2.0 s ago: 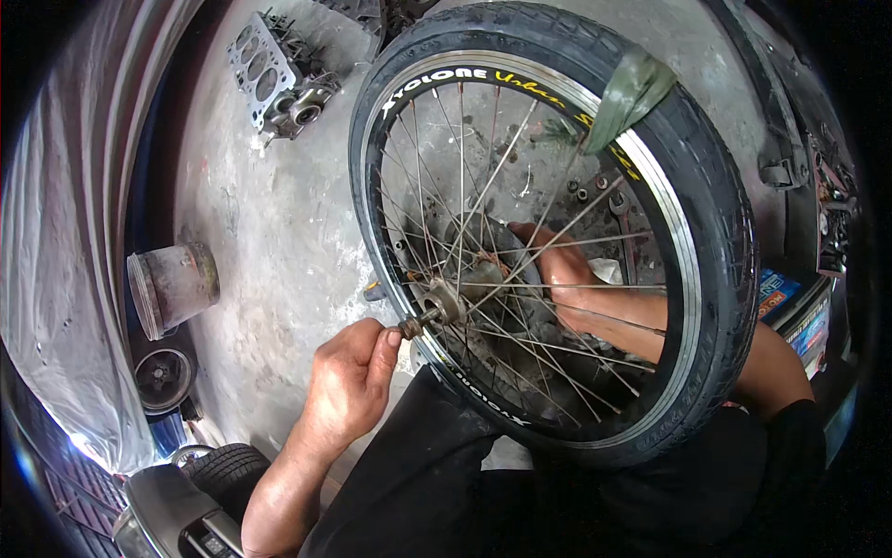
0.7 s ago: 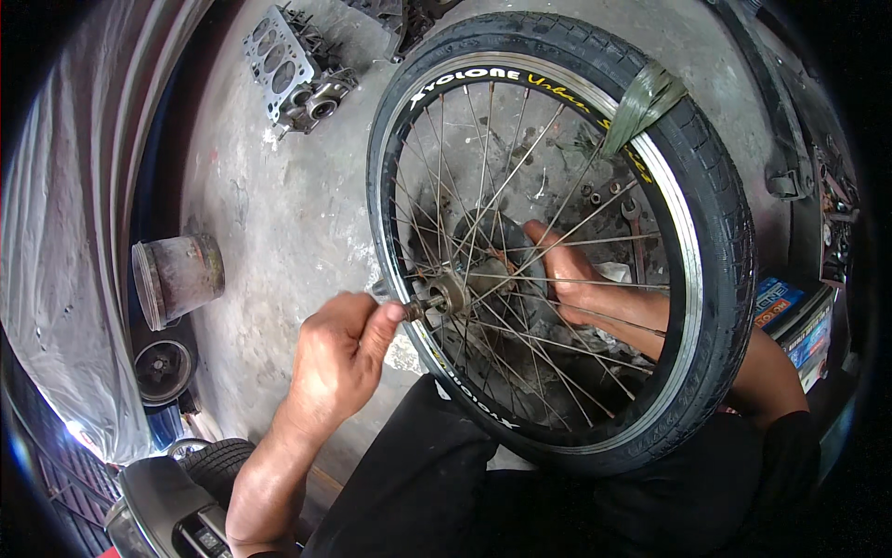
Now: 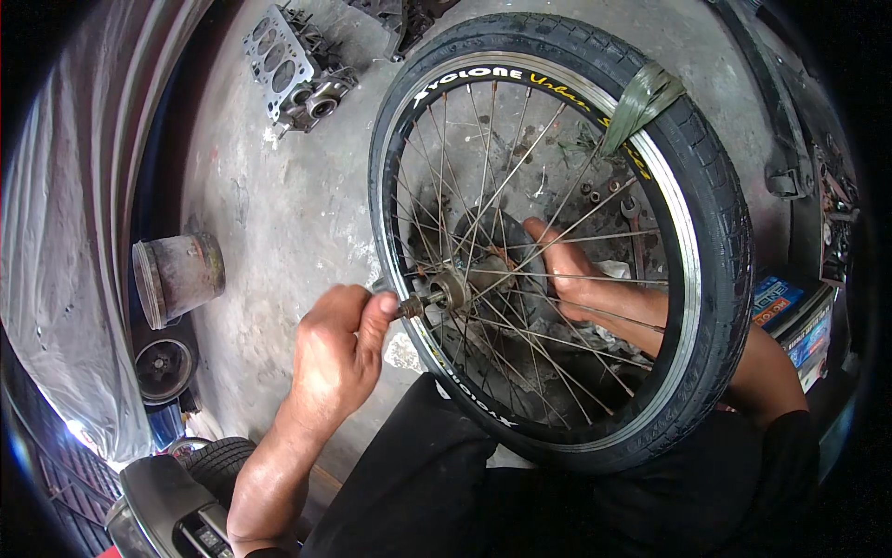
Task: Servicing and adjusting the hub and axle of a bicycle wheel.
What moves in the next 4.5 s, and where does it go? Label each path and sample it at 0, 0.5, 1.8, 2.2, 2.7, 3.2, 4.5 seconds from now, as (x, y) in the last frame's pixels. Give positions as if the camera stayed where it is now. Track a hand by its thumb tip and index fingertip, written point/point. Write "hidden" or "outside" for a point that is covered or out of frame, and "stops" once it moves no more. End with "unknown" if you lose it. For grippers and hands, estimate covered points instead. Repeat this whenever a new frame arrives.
metal axle with cone nut: (411, 307) (406, 304) (415, 302) (414, 306) (439, 303) hidden (425, 289)
left hand: (403, 315)/(382, 323) (398, 305)/(391, 295) (412, 296)/(393, 299) (392, 309)/(379, 306) (303, 242)/(299, 202) (410, 203)/(410, 181) (415, 297)/(399, 293)
right hand: (520, 228)/(504, 250) (518, 225)/(506, 246) (532, 224)/(511, 244) (531, 226)/(508, 244) (533, 228)/(518, 231) (537, 230)/(515, 223) (520, 233)/(505, 231)

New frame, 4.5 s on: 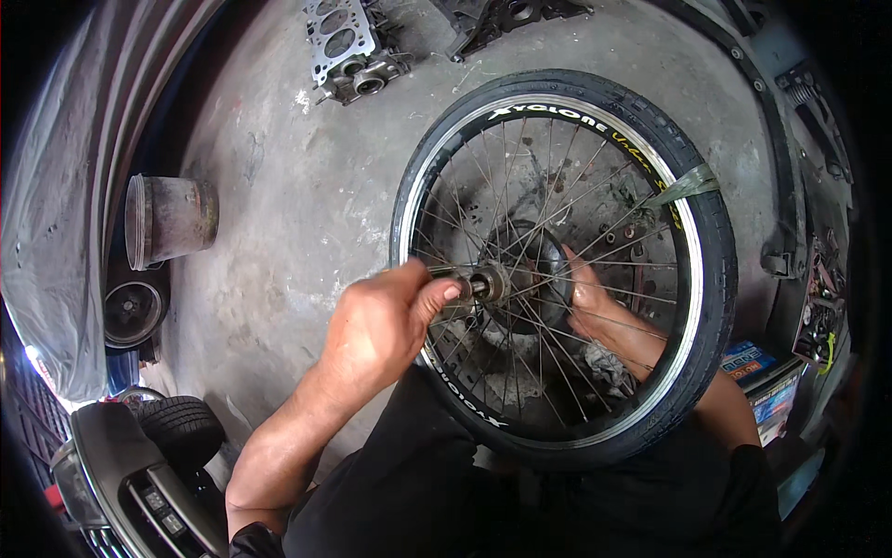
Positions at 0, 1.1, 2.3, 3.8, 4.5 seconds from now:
left hand: (451, 294)/(434, 286) (468, 301)/(458, 282) (454, 322)/(441, 287) (474, 303)/(467, 284) (470, 274)/(449, 295)
right hand: (542, 255)/(527, 249) (549, 248)/(525, 252) (558, 245)/(529, 253) (558, 242)/(527, 251) (565, 240)/(529, 251)

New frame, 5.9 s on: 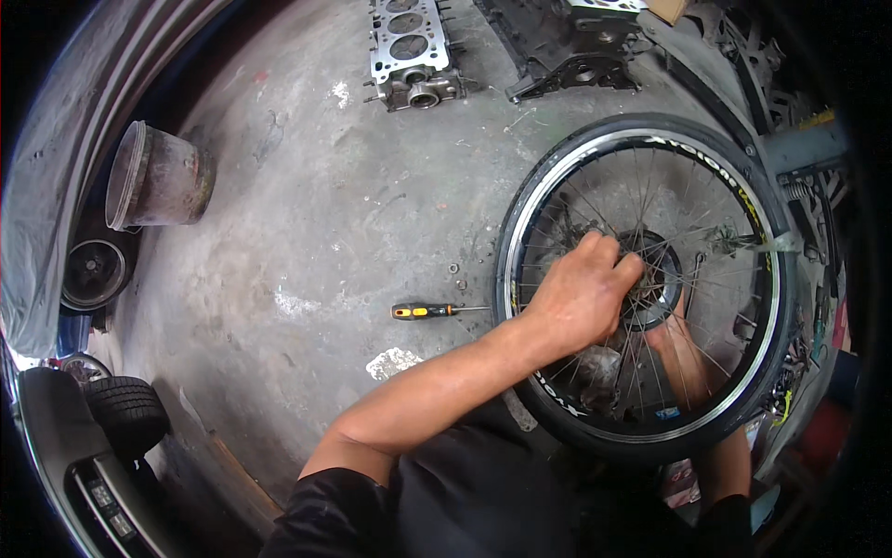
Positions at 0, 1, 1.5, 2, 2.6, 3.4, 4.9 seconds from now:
bicycle wheel with black tire: (644, 286) (642, 246) (650, 249) (661, 257) (666, 254) (684, 261) (637, 242)
metal axle with cone nut: hidden hidden (670, 245) (673, 242) (675, 255) (677, 274) (674, 271)
left hand: (643, 281)/(639, 261) (683, 260)/(663, 247) (425, 205)/(425, 196) (428, 200)/(428, 198) (615, 217)/(619, 212) (684, 249)/(687, 243) (594, 189)/(590, 190)
right hand: (667, 260)/(645, 253) (715, 297)/(726, 286) (676, 250)/(683, 232) (681, 241)/(686, 234) (680, 233)/(679, 226) (660, 320)/(681, 315) (683, 280)/(692, 281)

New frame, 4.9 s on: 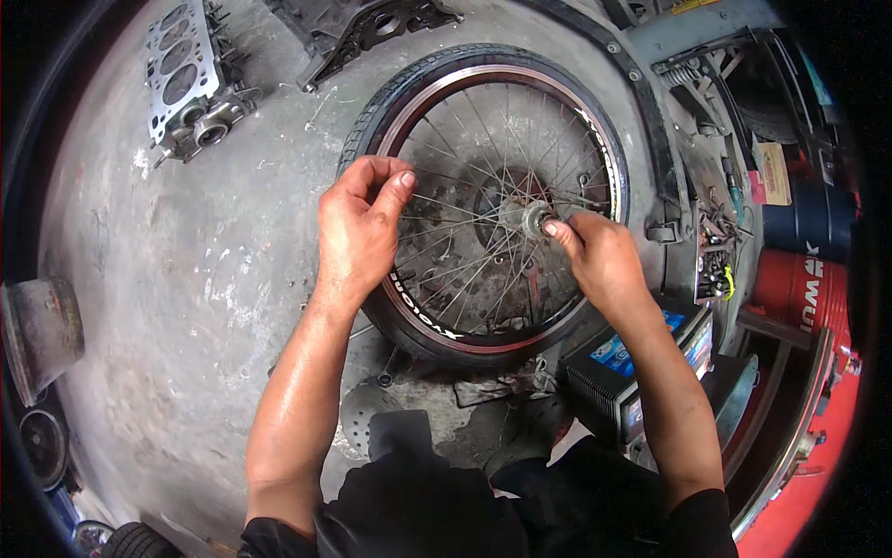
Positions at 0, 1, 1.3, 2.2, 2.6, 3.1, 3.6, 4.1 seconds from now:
bicycle wheel with black tire: (491, 206) (471, 212) (477, 228) (559, 239) (575, 253) (588, 263) (663, 237) (673, 237)
metal axle with cone nut: (548, 223) (505, 231) (463, 231) (502, 253) (505, 287) (524, 305) (541, 263) (538, 267)
left hand: (410, 175)/(407, 176) (412, 219)/(418, 203) (394, 218)/(396, 209) (489, 247)/(500, 235) (464, 264)/(469, 253) (424, 253)/(435, 245) (533, 277)/(526, 266) (534, 280)/(496, 301)
right hand: (562, 231)/(573, 227) (548, 182)/(587, 178) (531, 186)/(561, 185) (589, 208)/(587, 200) (591, 244)/(597, 230) (622, 250)/(619, 240) (708, 215)/(708, 204) (697, 240)/(694, 214)

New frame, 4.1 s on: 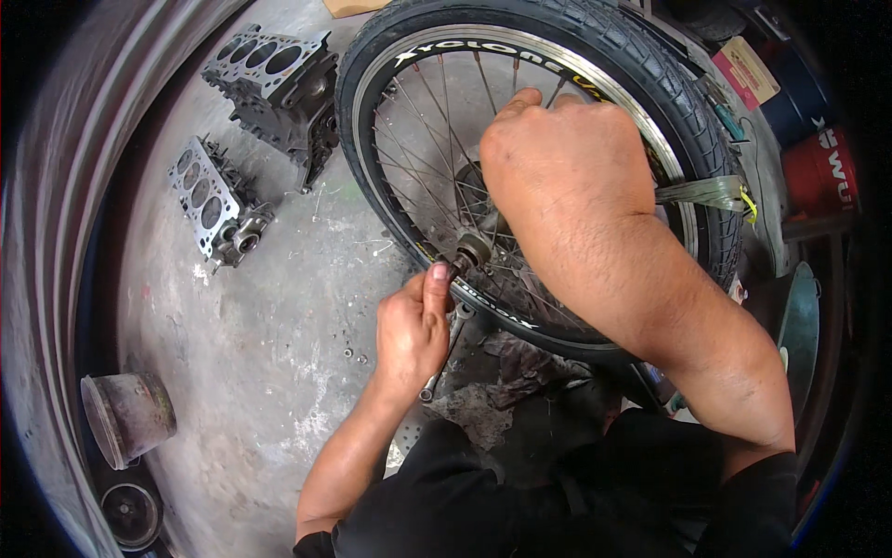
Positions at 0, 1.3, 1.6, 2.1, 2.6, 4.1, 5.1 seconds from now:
bicycle wheel with black tire: (523, 188) (515, 183) (517, 180) (539, 179) (577, 187) (513, 233) (518, 239)
metal axle with cone nut: (461, 262) (442, 235) (445, 231) (476, 212) (505, 211) (512, 219) (538, 183)
left hand: (448, 272)/(438, 297) (385, 255)/(391, 250) (428, 227)/(430, 215) (472, 203)/(469, 200) (502, 190)/(498, 189) (331, 342)/(326, 337) (322, 349)/(316, 341)
right hand: (533, 178)/(524, 160) (512, 128)/(501, 117) (507, 137)/(494, 123) (537, 113)/(529, 107) (583, 129)/(577, 124) (572, 186)/(579, 188) (539, 179)/(539, 174)

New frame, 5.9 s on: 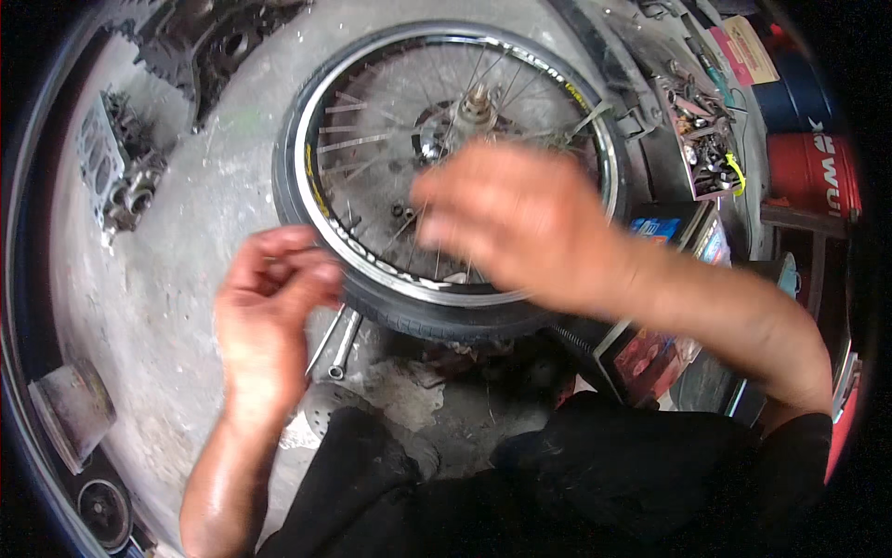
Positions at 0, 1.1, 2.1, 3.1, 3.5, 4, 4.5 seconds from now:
bicycle wheel with black tire: (453, 170) (448, 162) (433, 178) (444, 171) (452, 166) (466, 160) (464, 165)
left hand: (317, 272)/(301, 242) (459, 341)/(490, 300) (458, 350)/(487, 302) (242, 305)/(240, 307) (446, 145)/(443, 135) (479, 122)/(467, 118) (306, 173)/(297, 161)
right hand: (436, 219)/(428, 180) (493, 120)/(490, 110) (513, 126)/(507, 112) (507, 134)/(503, 116) (488, 134)/(484, 116) stops

